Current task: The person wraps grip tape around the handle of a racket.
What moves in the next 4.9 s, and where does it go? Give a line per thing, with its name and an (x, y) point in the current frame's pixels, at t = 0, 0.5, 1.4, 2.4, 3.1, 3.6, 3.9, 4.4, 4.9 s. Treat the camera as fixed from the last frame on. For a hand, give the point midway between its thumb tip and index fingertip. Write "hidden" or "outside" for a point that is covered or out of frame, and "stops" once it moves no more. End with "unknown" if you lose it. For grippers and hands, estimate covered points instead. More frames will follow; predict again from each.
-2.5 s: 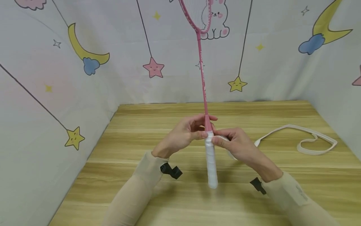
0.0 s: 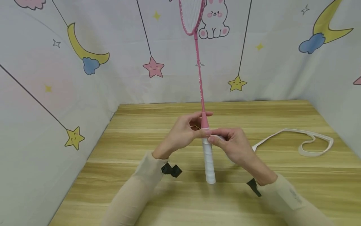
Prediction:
white grip tape: (273, 135) (273, 134) (274, 134) (273, 136) (275, 137) (271, 144) stops
right hand: (203, 136) (205, 139) (209, 142) (204, 139) (206, 143) (203, 144) (205, 137) stops

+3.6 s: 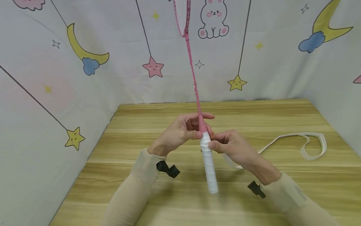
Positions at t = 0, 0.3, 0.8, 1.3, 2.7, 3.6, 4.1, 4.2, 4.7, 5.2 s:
pink badminton racket: (195, 85) (202, 80) (201, 80) (199, 79) (198, 79) (201, 77) (202, 72) (202, 72) (199, 72) (200, 76)
left hand: (206, 126) (209, 121) (208, 122) (207, 124) (209, 122) (207, 123) (211, 117) (211, 118) (208, 117) (207, 118)
right hand: (202, 144) (204, 137) (205, 137) (207, 138) (205, 134) (205, 137) (205, 132) (205, 132) (205, 134) (205, 136)

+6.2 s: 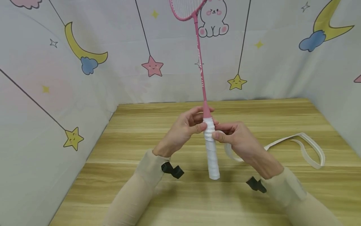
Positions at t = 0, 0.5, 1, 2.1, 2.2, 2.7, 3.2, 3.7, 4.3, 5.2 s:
pink badminton racket: (202, 73) (200, 74) (197, 73) (203, 69) (200, 69) (199, 70) (198, 72) (197, 71) (198, 70) (200, 65)

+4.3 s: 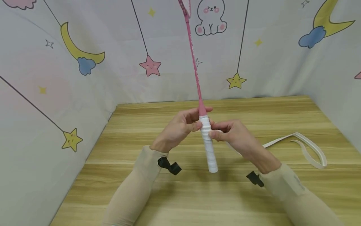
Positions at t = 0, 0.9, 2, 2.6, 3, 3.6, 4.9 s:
pink badminton racket: (196, 69) (198, 64) (189, 64) (198, 63) (197, 64) (193, 66) (192, 65)
left hand: (206, 117) (203, 111) (200, 111) (206, 112) stops

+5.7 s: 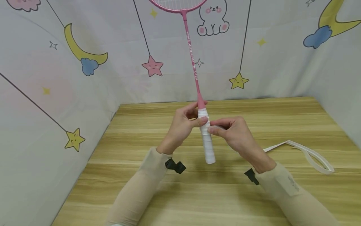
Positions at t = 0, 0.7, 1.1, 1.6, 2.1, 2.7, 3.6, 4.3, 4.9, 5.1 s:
pink badminton racket: (193, 63) (189, 65) (199, 62) (194, 64) (192, 67) (195, 64) (194, 64) (188, 64) stops
white grip tape: (272, 148) (274, 148) (274, 148) (274, 147) (277, 146) (277, 147) (274, 148) (277, 145) stops

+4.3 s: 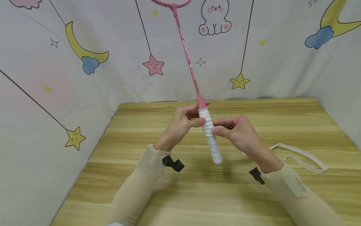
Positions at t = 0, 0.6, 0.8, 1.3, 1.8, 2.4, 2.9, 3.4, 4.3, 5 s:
pink badminton racket: (190, 63) (188, 65) (189, 64) (193, 61) (193, 59) (193, 60) (193, 59) (191, 60) (193, 62) (205, 57)
white grip tape: (279, 145) (280, 145) (280, 145) (278, 145) (279, 145) (278, 149) (274, 149) (272, 147) (275, 148) (277, 153)

